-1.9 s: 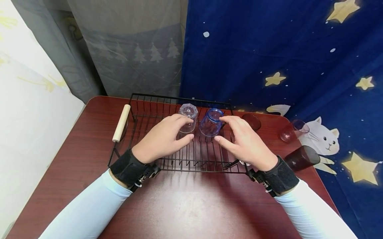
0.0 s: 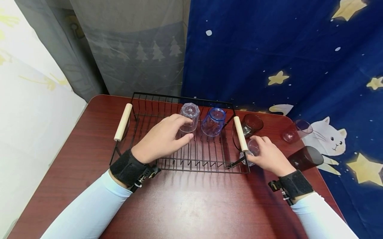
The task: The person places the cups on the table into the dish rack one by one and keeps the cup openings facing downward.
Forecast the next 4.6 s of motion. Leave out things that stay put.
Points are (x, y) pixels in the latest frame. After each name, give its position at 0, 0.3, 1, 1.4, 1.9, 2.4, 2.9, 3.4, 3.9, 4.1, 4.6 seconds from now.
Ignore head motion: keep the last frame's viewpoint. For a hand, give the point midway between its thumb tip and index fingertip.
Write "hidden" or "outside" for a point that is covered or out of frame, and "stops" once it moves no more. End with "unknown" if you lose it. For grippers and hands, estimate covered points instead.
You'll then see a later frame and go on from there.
clear faceted glass: (251, 152) (255, 151) (266, 136) (258, 132) (243, 133) (221, 134) (214, 137) (211, 139) (207, 139) (206, 138) (203, 138)
left hand: (195, 129) (195, 129) (195, 129) (196, 131) (196, 132) (198, 135) (202, 139) (204, 140) (203, 137) (205, 134) (207, 133)
right hand: (252, 147) (254, 147) (268, 132) (259, 129) (244, 130) (224, 132) (216, 134) (216, 137) (217, 141) (215, 139) (210, 140)

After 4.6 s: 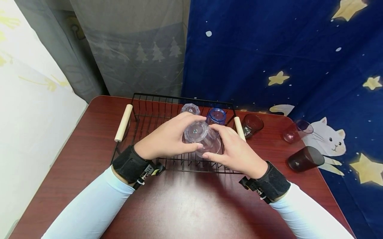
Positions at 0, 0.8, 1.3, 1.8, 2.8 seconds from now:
clear faceted glass: (203, 138) (192, 145) (191, 147) stops
left hand: (206, 133) (200, 139) (198, 144) (198, 145) (198, 127)
right hand: (210, 140) (218, 135) unknown

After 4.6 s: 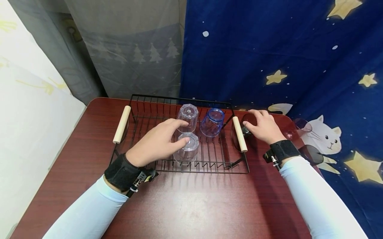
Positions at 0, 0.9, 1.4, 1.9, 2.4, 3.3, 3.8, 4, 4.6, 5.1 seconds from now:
smoky faceted glass: (249, 124) (248, 123) (248, 123) (251, 125) (259, 121) (248, 118) (227, 130) (221, 134) (211, 139) (211, 138)
left hand: (191, 132) (189, 131) (189, 132) (190, 132) (192, 133) (193, 135) (196, 137) (198, 138) (202, 141) (202, 138)
right hand: (250, 117) (246, 119) (248, 121) (250, 123) (260, 118) (250, 115) (231, 128) (224, 132) (217, 135) (220, 137)

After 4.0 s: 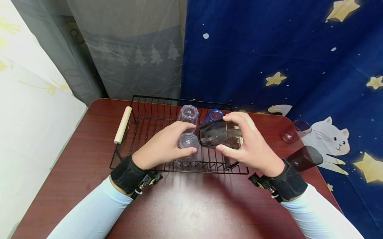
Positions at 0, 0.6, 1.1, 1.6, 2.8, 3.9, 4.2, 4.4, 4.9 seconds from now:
smoky faceted glass: (220, 135) (211, 139) (211, 138) (215, 140) (218, 140) (221, 148) (222, 149) stops
left hand: (198, 138) (202, 142) (202, 138) (211, 136) (227, 134) (230, 144) (231, 145) (231, 146) (230, 148)
right hand: (223, 133) (217, 136) (220, 137) (223, 142) (237, 123) (238, 128) (238, 129) (239, 131) (238, 134)

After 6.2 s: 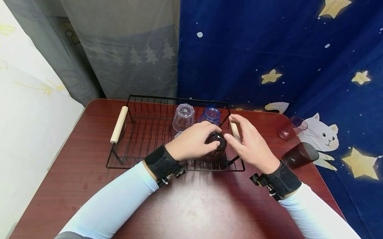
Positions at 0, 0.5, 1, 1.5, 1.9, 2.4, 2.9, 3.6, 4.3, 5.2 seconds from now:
tall dark tumbler: (301, 155) (301, 155) (301, 155) (301, 155) (301, 155) (301, 155) (293, 157) (291, 157) (275, 138) (217, 140)
left hand: (223, 137) (206, 130) (189, 128) (177, 128) (177, 129) (175, 129) (176, 130) (176, 129) (178, 129) (186, 132)
right hand: (231, 126) (223, 126) (222, 127) (237, 127) (265, 123) (288, 134) (296, 141) (295, 146) (280, 127) (240, 125)

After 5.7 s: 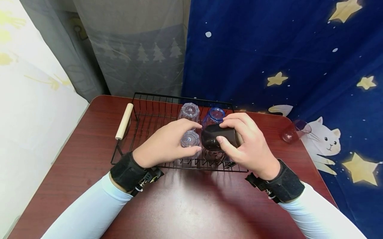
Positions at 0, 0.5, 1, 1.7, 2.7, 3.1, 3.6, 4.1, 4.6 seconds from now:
tall dark tumbler: (220, 137) (215, 139) (209, 138) (197, 134) (160, 114) (153, 112) stops
left hand: (203, 138) (208, 143) (206, 139) (203, 130) (166, 106) (159, 106) (159, 106) (160, 105) (159, 101)
right hand: (224, 132) (221, 133) (218, 135) (209, 136) (242, 124) (243, 126) (241, 132) (240, 135) (239, 135)

